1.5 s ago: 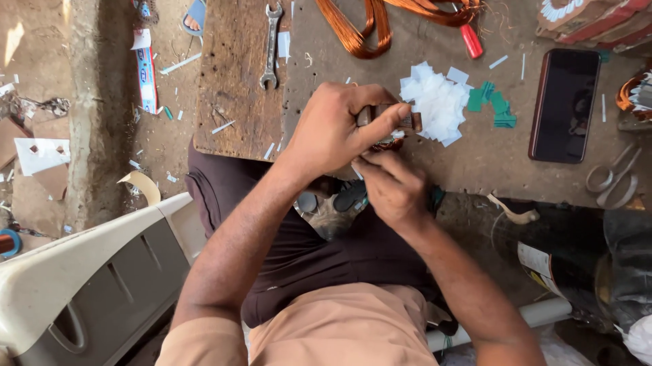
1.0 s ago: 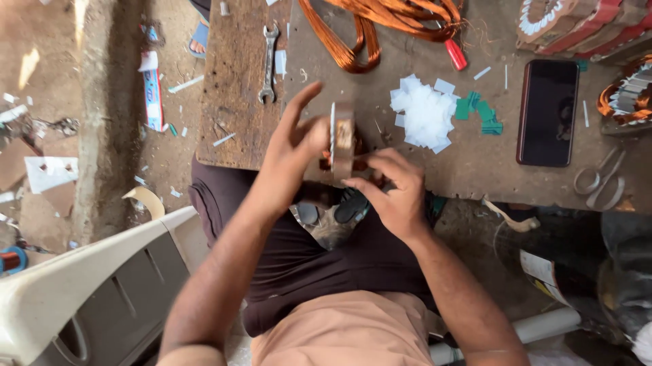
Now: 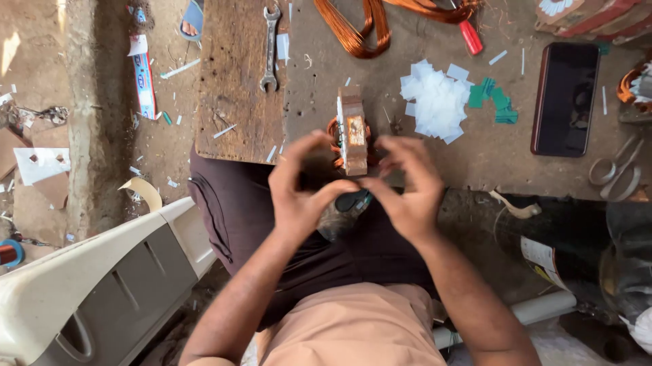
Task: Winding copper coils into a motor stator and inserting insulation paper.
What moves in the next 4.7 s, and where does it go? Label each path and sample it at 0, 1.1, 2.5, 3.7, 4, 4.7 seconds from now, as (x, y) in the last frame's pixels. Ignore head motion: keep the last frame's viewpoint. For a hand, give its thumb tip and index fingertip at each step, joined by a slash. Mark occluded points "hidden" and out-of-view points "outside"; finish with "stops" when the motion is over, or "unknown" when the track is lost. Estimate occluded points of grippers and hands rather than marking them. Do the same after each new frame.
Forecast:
motor stator with copper windings: (354, 134) (353, 145) (332, 120) (357, 154) stops
left hand: (354, 182)/(326, 143) (337, 156)/(335, 150) (326, 120)/(299, 102) (423, 18)/(430, 8) unknown
right hand: (366, 175)/(380, 143) (381, 143)/(371, 136) (411, 151)/(421, 138) (394, 157)/(408, 145) (411, 156)/(425, 139) (454, 229)/(454, 211)

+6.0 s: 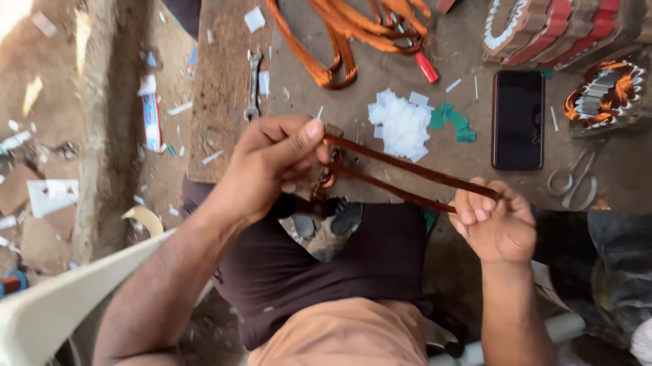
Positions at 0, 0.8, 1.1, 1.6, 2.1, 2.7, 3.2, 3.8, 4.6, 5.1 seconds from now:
motor stator with copper windings: (330, 163) (330, 163) (330, 163) (315, 153) (312, 154) (311, 154) (307, 155) (311, 155) stops
copper wire coil loop: (407, 178) (383, 164) (414, 200) (413, 184) (410, 185) (414, 184) (355, 164) (353, 160) (344, 163) (344, 162)
left hand: (318, 129)/(321, 165) (333, 135)/(350, 153) (265, 110)/(272, 113) (303, 158)/(310, 153) (301, 161)/(310, 150) (303, 166)/(315, 150) (281, 133)/(290, 125) (296, 155)/(302, 149) (299, 156)/(305, 151) (301, 155)/(303, 153)
right hand: (509, 207)/(493, 208) (378, 201)/(382, 188) (408, 219)/(413, 210) (332, 178)/(337, 169) (332, 186)/(340, 164) (338, 178)/(342, 169) (355, 180)/(359, 173) (354, 186)/(362, 181) (331, 175)/(335, 168) (330, 177)/(334, 170)

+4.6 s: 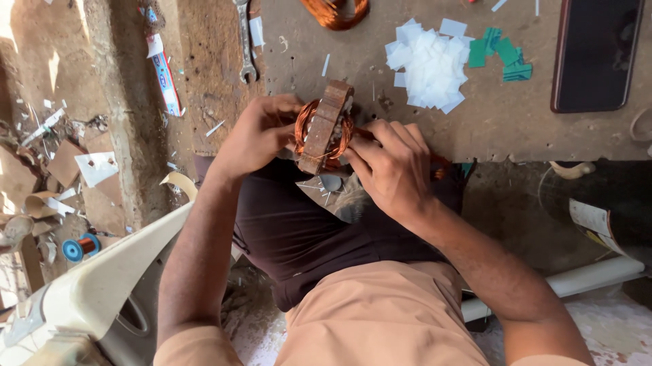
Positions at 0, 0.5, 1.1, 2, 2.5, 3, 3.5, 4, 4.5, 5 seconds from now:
copper wire coil loop: (362, 137) (361, 136) (355, 151) (360, 153) (388, 154) (378, 151) stops
green insulation paper piece: (517, 73) (517, 73) (517, 73) (517, 73) (517, 73) (463, 154) (455, 168) (394, 223) hidden hidden
left hand: (308, 130)/(315, 123) (310, 129)/(313, 126) (299, 113)/(310, 101) (312, 120)/(318, 104) (297, 109)/(303, 100) (270, 185)/(259, 180) (408, 233)/(409, 220) (383, 229)/(385, 213) (288, 112)/(294, 103) (306, 115)/(310, 99)
right hand: (347, 152)/(351, 143) (346, 153)/(351, 145) (360, 134)/(363, 132) (365, 129)/(362, 125) (496, 103)/(503, 86) (462, 165)/(470, 140) (456, 177)/(460, 161) (400, 225)/(408, 210) (361, 138)/(365, 127) (360, 130)/(364, 125)

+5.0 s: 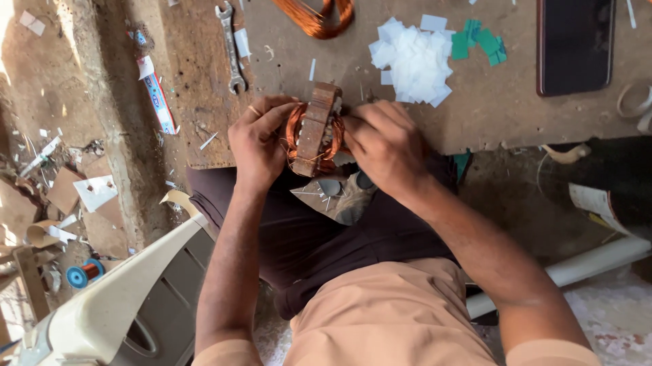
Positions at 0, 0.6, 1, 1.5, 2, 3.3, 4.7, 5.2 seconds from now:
copper wire coil loop: (344, 149) (344, 149) (344, 149) (344, 149) (344, 149) (344, 149) (391, 154) (382, 161)
green insulation paper piece: (459, 46) (459, 46) (462, 94) (382, 195) (367, 206) hidden hidden hidden
left hand: (294, 121)/(296, 104) (296, 120)/(297, 104) (284, 115)/(287, 101) (373, 212)/(364, 180) (353, 213)/(348, 199) (291, 148)/(295, 134) (299, 125)/(295, 104) (301, 123)/(297, 109)
right hand: (349, 131)/(351, 125) (386, 135)/(370, 120) (453, 124)/(462, 100) (405, 198)/(402, 184) (372, 214)/(371, 196) (342, 160)/(337, 150) (464, 186)/(440, 174) (452, 190)/(441, 190)

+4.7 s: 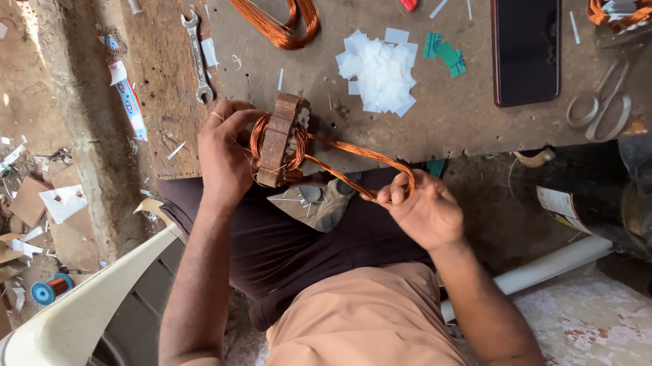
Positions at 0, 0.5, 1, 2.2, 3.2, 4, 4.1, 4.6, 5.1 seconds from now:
motor stator with copper windings: (280, 140) (275, 141) (261, 130) (261, 130) (261, 130) (271, 145) stops
copper wire coil loop: (351, 166) (352, 172) (361, 163) (345, 171) (359, 122) (323, 133) stops
left hand: (270, 135)/(265, 113) (272, 133)/(267, 118) (258, 105)/(260, 99) (449, 118)/(422, 109) (410, 55)/(378, 46) (277, 157)/(283, 152) (272, 155)/(281, 146) (274, 159)/(274, 163) (276, 165)/(269, 167)
right hand: (432, 193)/(409, 181) (423, 196)/(412, 196) (430, 182)/(431, 170) (402, 178)/(377, 169) (352, 126)/(344, 99) (308, 177)/(309, 174) (307, 175)/(308, 172) (302, 172)/(303, 163) (307, 170)/(303, 161)

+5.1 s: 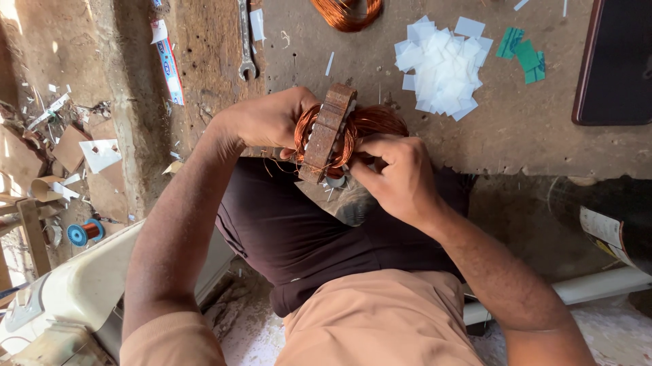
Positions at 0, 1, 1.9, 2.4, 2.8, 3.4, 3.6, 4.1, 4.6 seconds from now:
copper wire coil loop: (375, 121) (370, 121) (369, 117) (367, 117) (365, 117) (368, 126) (370, 124) (365, 122) (379, 147)
left hand: (319, 151)/(312, 152) (313, 137)/(321, 128) (310, 134)/(302, 131) (315, 133)/(314, 118) (315, 129)/(315, 112) (316, 128)/(322, 113) (314, 126)/(320, 111) (304, 125)/(294, 104) (304, 121)/(320, 112)
right hand: (353, 162)/(350, 152) (349, 161)/(351, 147) (348, 165)/(351, 150) (351, 161)/(350, 155) (350, 160)/(345, 157) (347, 180)/(340, 164) (352, 180)/(351, 155) (388, 136)/(396, 97) (407, 162)/(416, 151)

